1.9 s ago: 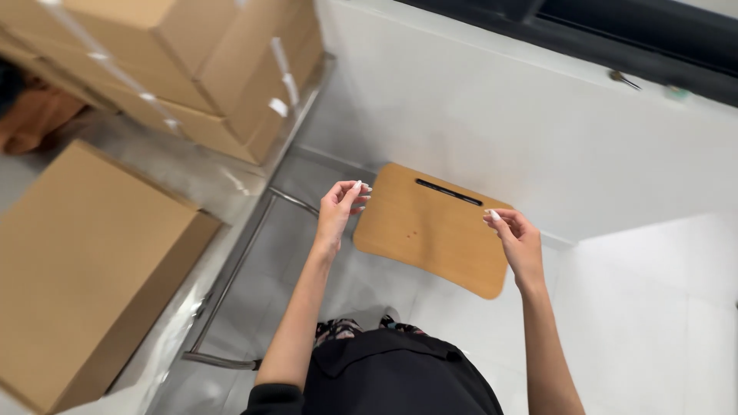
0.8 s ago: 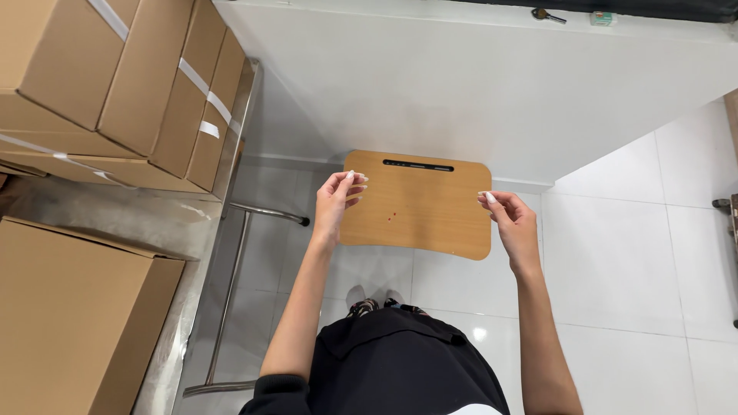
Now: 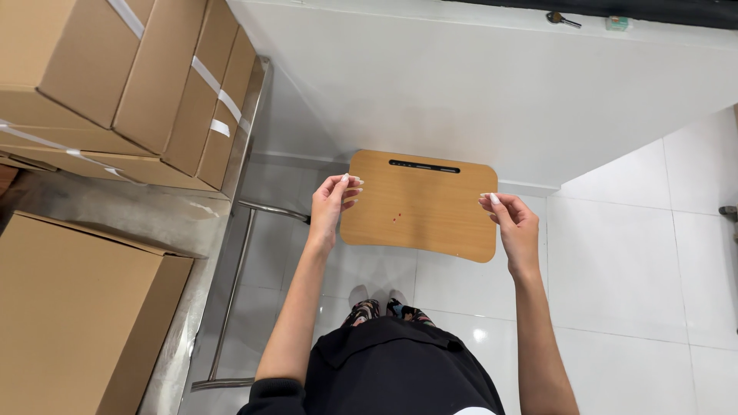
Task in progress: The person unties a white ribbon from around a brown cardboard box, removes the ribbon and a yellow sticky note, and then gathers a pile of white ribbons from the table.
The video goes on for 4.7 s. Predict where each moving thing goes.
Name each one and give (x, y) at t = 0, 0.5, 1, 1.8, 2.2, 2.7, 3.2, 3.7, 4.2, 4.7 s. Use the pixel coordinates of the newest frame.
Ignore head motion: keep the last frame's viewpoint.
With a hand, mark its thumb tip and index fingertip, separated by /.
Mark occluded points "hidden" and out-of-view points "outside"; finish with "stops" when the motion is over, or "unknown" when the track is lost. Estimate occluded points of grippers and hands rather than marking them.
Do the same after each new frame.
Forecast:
left hand: (347, 177)/(356, 179) (307, 174)/(318, 176) (153, 235)/(169, 231) outside outside outside outside outside outside outside
right hand: (493, 199)/(485, 197) (436, 189)/(429, 189) (269, 196)/(264, 201) (20, 288)/(44, 290) outside/(12, 364) outside outside outside outside outside

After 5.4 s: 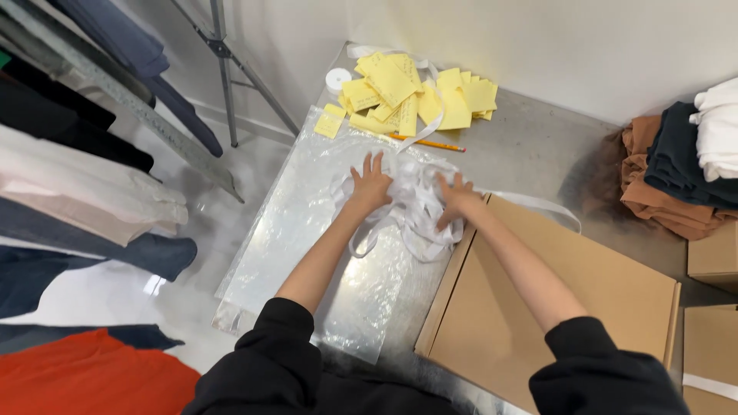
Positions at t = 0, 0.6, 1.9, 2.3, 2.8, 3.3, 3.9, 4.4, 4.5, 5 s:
pile of white ribbons: (412, 196) (442, 183) (486, 130) (469, 143) (412, 141) (456, 97) (442, 133) (450, 145) (447, 132) (419, 128)
left hand: (390, 202)/(390, 182) (453, 189)/(444, 178) (463, 191)/(461, 193) (430, 144)/(430, 157) (398, 120)/(410, 120) (458, 171)/(463, 159) (434, 165)/(438, 156) (432, 136)/(441, 137) (430, 105)/(443, 103) (387, 146)/(385, 122)
right hand: (439, 233)/(437, 175) (444, 179)/(453, 174) (493, 99)/(498, 106) (473, 130)/(487, 120) (405, 162)/(407, 143) (422, 129)/(424, 115) (444, 126)/(448, 117) (447, 146)/(442, 143) (437, 143)/(431, 141) (417, 120)/(433, 101)

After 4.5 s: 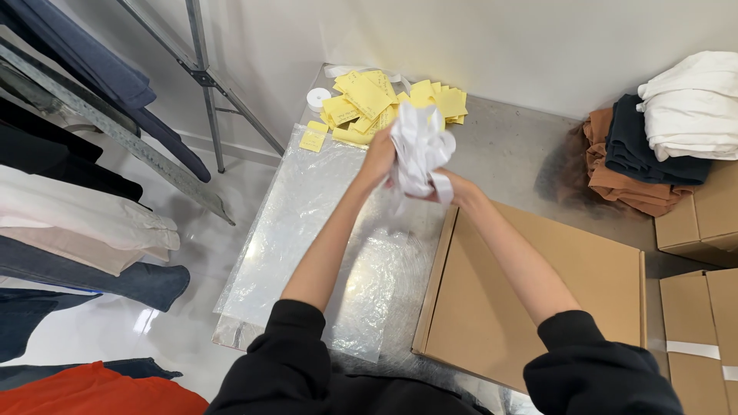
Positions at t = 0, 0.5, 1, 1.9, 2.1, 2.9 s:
pile of white ribbons: (421, 148) (394, 145) (390, 37) (373, 69) (378, 63) (384, 75)
left hand: (403, 124)/(415, 121) (366, 165)/(362, 142) (354, 134)/(358, 135) (383, 93)/(376, 87) (374, 85)/(370, 78) (391, 129)/(396, 128)
right hand: (414, 158)/(409, 157) (392, 139)/(406, 120) (399, 49)/(406, 32) (395, 96)/(391, 72) (400, 95)/(403, 73) (458, 128)/(455, 128)

